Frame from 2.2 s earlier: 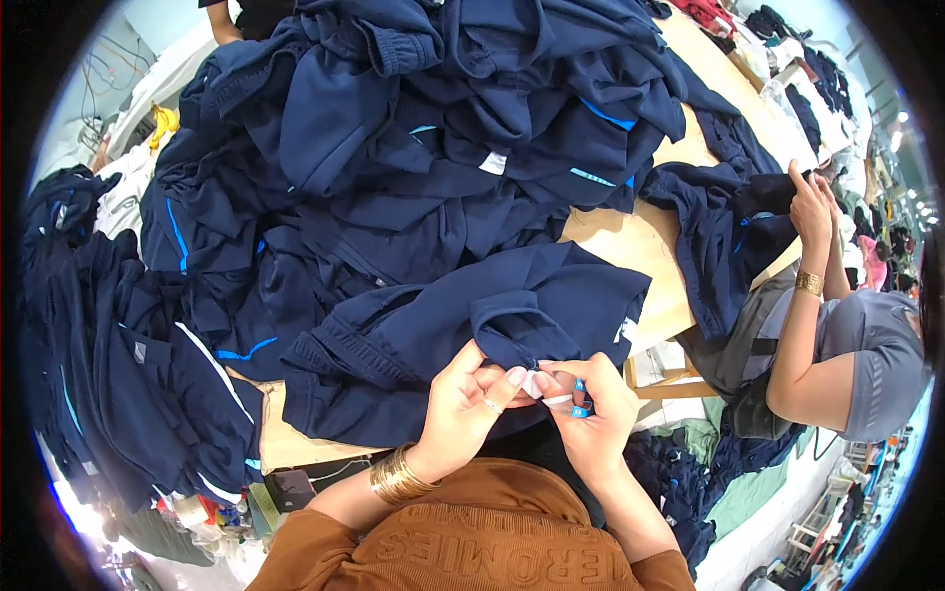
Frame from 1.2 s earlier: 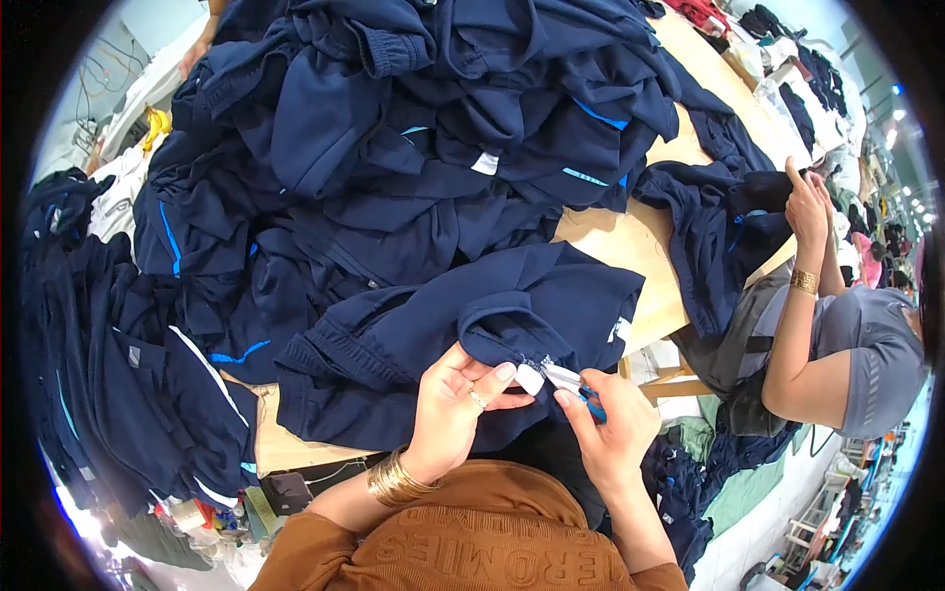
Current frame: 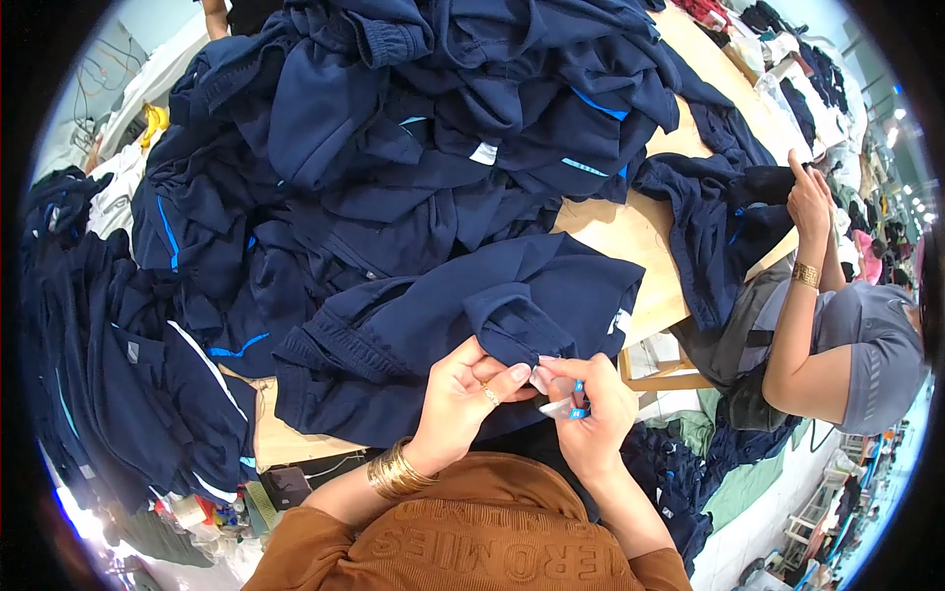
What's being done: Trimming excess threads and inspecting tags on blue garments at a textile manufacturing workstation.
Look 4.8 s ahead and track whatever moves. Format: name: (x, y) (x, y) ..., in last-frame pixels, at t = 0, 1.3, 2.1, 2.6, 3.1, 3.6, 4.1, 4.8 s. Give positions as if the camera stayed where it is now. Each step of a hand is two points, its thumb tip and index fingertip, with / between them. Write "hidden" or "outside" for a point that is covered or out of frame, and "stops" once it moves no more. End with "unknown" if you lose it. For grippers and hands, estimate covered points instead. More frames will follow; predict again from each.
navy blue shorts with white trim: (461, 327) (461, 326) (463, 324) (481, 335) (470, 336) (461, 341) (450, 350) (431, 359)
blue-handled thread snips: (571, 400) (577, 386) (569, 384) (662, 345) (604, 352) (551, 303) (573, 344) (595, 380)
left hand: (520, 369)/(526, 345) (519, 373)/(524, 355) (520, 377)/(527, 356) (346, 290)/(342, 288) (401, 328)/(381, 290) (537, 393)/(552, 380) (473, 380)/(501, 381) (388, 386)/(443, 387)
right hand: (549, 381)/(551, 360) (550, 394)/(575, 375) (549, 390)/(569, 376) (651, 343)/(660, 344) (580, 355)/(578, 353) (537, 328)/(540, 307) (536, 349)/(545, 316) (551, 376)/(568, 370)

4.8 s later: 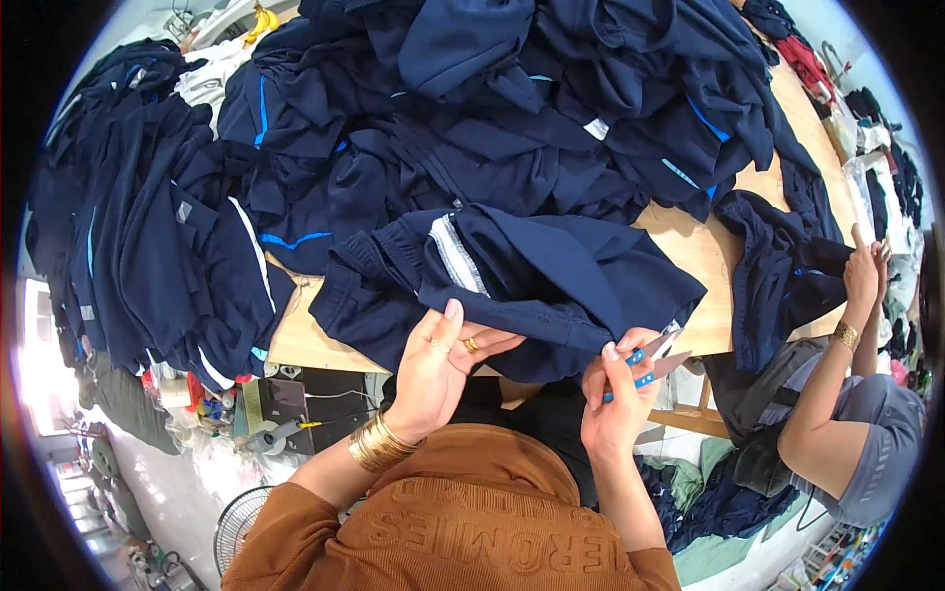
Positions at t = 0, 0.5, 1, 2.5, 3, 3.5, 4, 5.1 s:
navy blue shorts with white trim: (499, 291) (506, 285) (505, 286) (531, 293) stops
blue-handled thread snips: (645, 365) (621, 377) (594, 378) (613, 380) (610, 374) (632, 373) hidden (614, 371)
left hand: (449, 303)/(503, 322) (463, 311)/(502, 292) (519, 338)/(531, 333) (566, 367)/(564, 368) (566, 367)/(567, 368) (551, 348)/(558, 344) (549, 350)/(557, 348) (546, 354)/(552, 340)
right hand: (606, 348)/(623, 347) (596, 360)/(604, 346) (558, 364)/(575, 354) (588, 384)/(615, 366) (587, 377)/(614, 365) (611, 372)/(632, 362) unknown

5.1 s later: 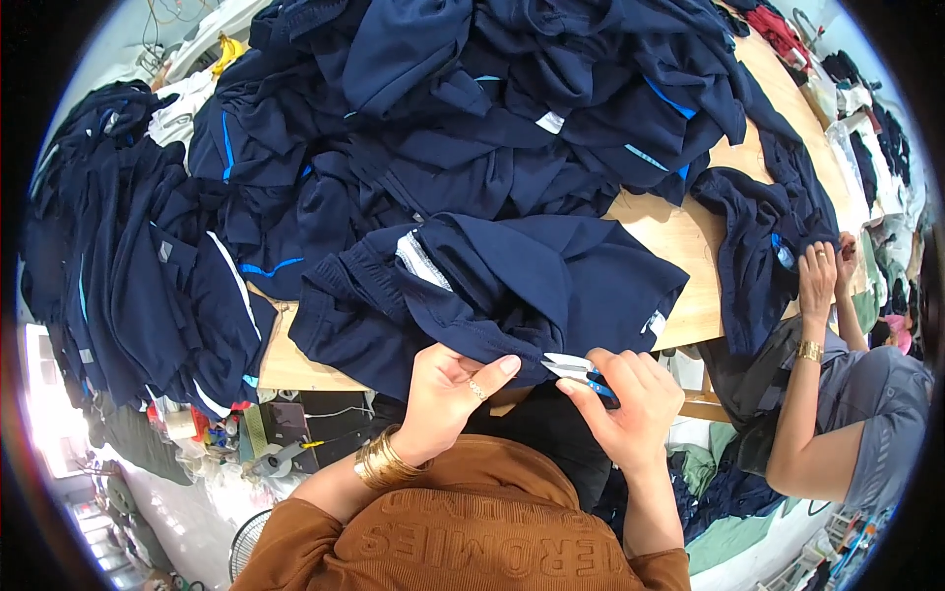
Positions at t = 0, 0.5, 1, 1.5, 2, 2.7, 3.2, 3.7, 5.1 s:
blue-handled thread snips: (586, 374) (584, 375) (582, 377) (609, 395) (599, 366) (605, 374) (581, 376) (604, 367) (632, 353)
left hand: (510, 363)/(516, 349) (513, 367)/(517, 353) (511, 366)/(516, 354) (515, 366)/(519, 354) (511, 361)/(516, 350) (510, 355)/(512, 345) (511, 357)/(512, 347) (509, 357)/(512, 348) (565, 390)/(563, 356)

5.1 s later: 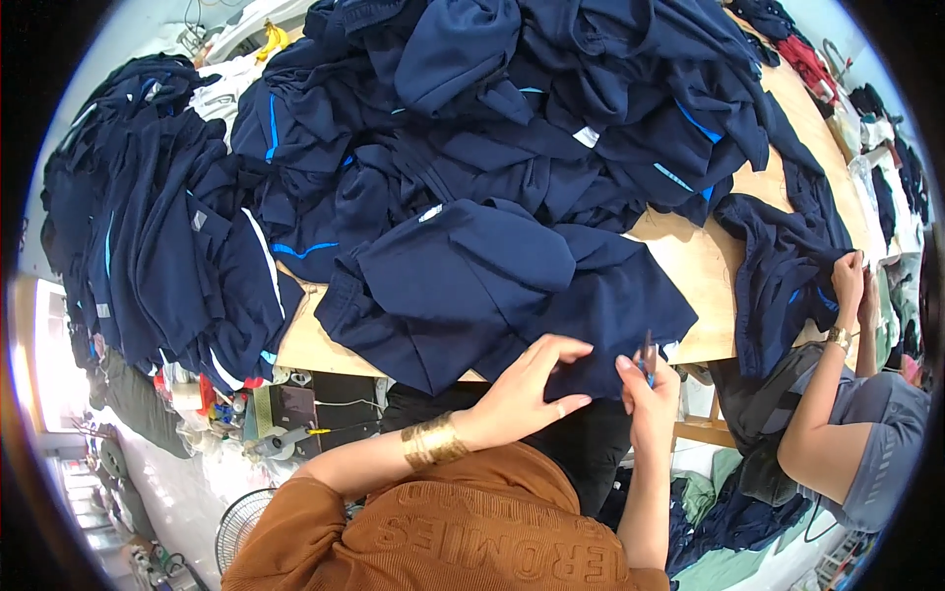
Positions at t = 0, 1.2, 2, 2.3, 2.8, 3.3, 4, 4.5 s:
navy blue shorts with white trim: (499, 298) (509, 297) (512, 295) (518, 302) (511, 295) (537, 312) (516, 287) (478, 282)
blue-handled thread snips: (648, 362) (568, 409) (617, 342) (621, 378) (627, 405) (621, 360) (630, 371) (617, 378)
left hand: (581, 391)/(583, 358) (557, 341)/(556, 344) (555, 382)/(547, 377) (546, 350)/(564, 338) (563, 330)/(580, 313) (569, 362)/(577, 322) (498, 279)/(490, 284) (536, 327)/(535, 280)
right hand: (621, 358)/(629, 378) (561, 395)/(551, 376) (572, 345)/(580, 346) (579, 360)/(593, 345) (597, 379)/(603, 369) (590, 348)/(596, 341) (607, 356)/(613, 349) (588, 373)/(611, 346)

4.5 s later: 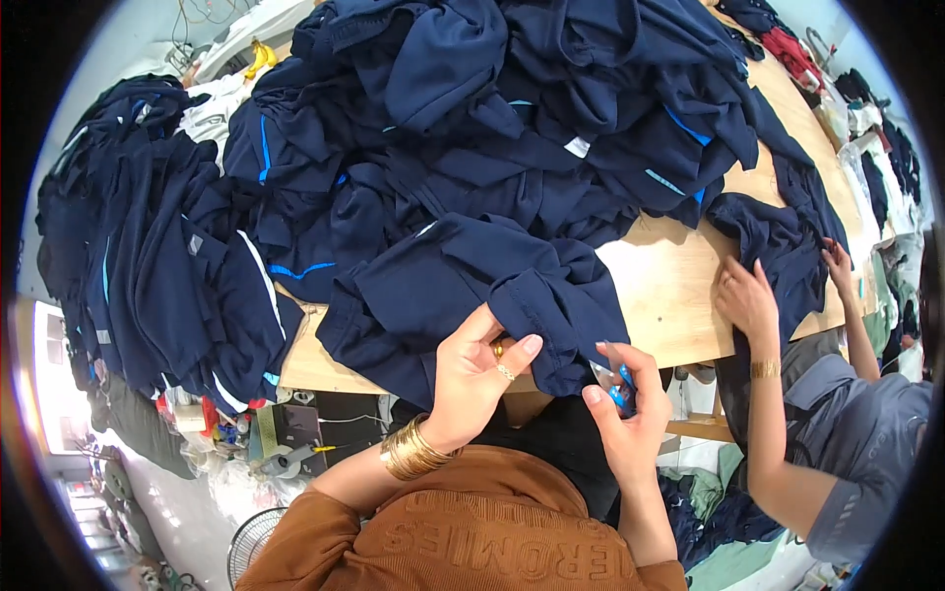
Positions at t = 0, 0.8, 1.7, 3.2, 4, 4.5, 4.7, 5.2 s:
navy blue shorts with white trim: (475, 300) (483, 307) (488, 310) (494, 311) stops
blue-handled thread snips: (617, 386) (600, 372) (619, 370) (611, 380) (625, 380) (619, 375) (620, 375) (626, 372)
left hand: (535, 342)/(532, 295) (552, 363)/(550, 309) (557, 369)/(551, 308) (560, 374)/(547, 300) (555, 373)/(540, 301) (551, 368)/(534, 294) (550, 365)/(530, 292) (425, 277)/(388, 204)
right hand: (589, 382)/(609, 355) (584, 376)/(609, 359) (597, 375)/(612, 360) (588, 383)/(616, 372) (596, 380)/(620, 372) (596, 377)/(614, 369) (597, 379)/(609, 371) (599, 368)/(607, 356)

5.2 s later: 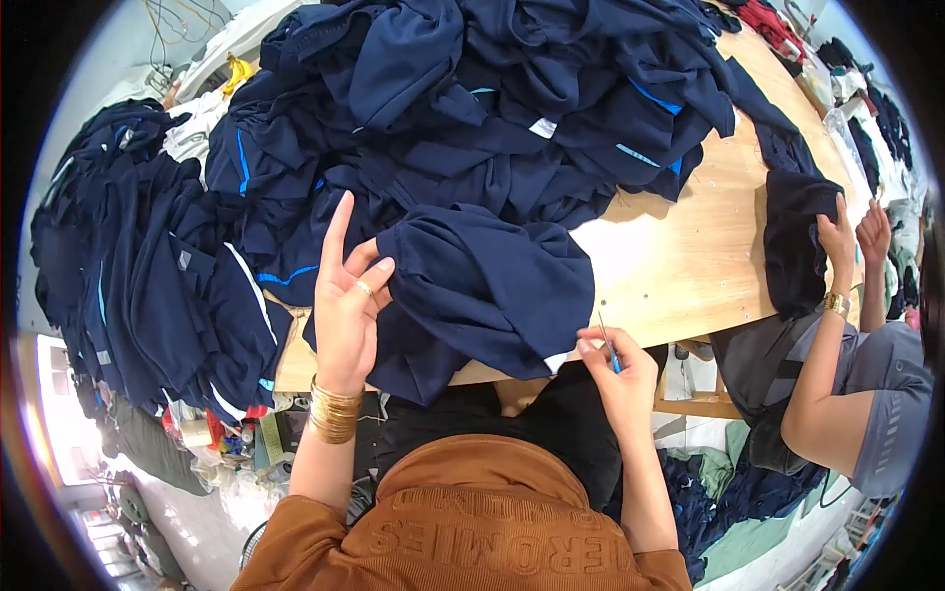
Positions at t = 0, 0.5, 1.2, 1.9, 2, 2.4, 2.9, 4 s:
navy blue shorts with white trim: (465, 295) (464, 299) (442, 297) (428, 299) (430, 298) (427, 298) (425, 297) (434, 293)
blue-handled thread snips: (610, 350) (633, 328) (626, 321) (595, 328) (576, 315) (611, 311) (627, 343) (567, 302)
left hand: (390, 269)/(351, 202) (424, 287)/(399, 220) (493, 312)/(530, 310) (504, 337)/(508, 322) (510, 345)/(514, 328) (490, 325)/(498, 317) (510, 341)/(512, 336) (472, 318)/(467, 286)
right hand: (581, 348)/(588, 335) (601, 322)/(614, 345) (581, 317)/(586, 315) (545, 322)/(562, 297) (535, 317)/(549, 296) (575, 298)/(573, 310) (595, 336)/(601, 325) (526, 306)/(536, 302)

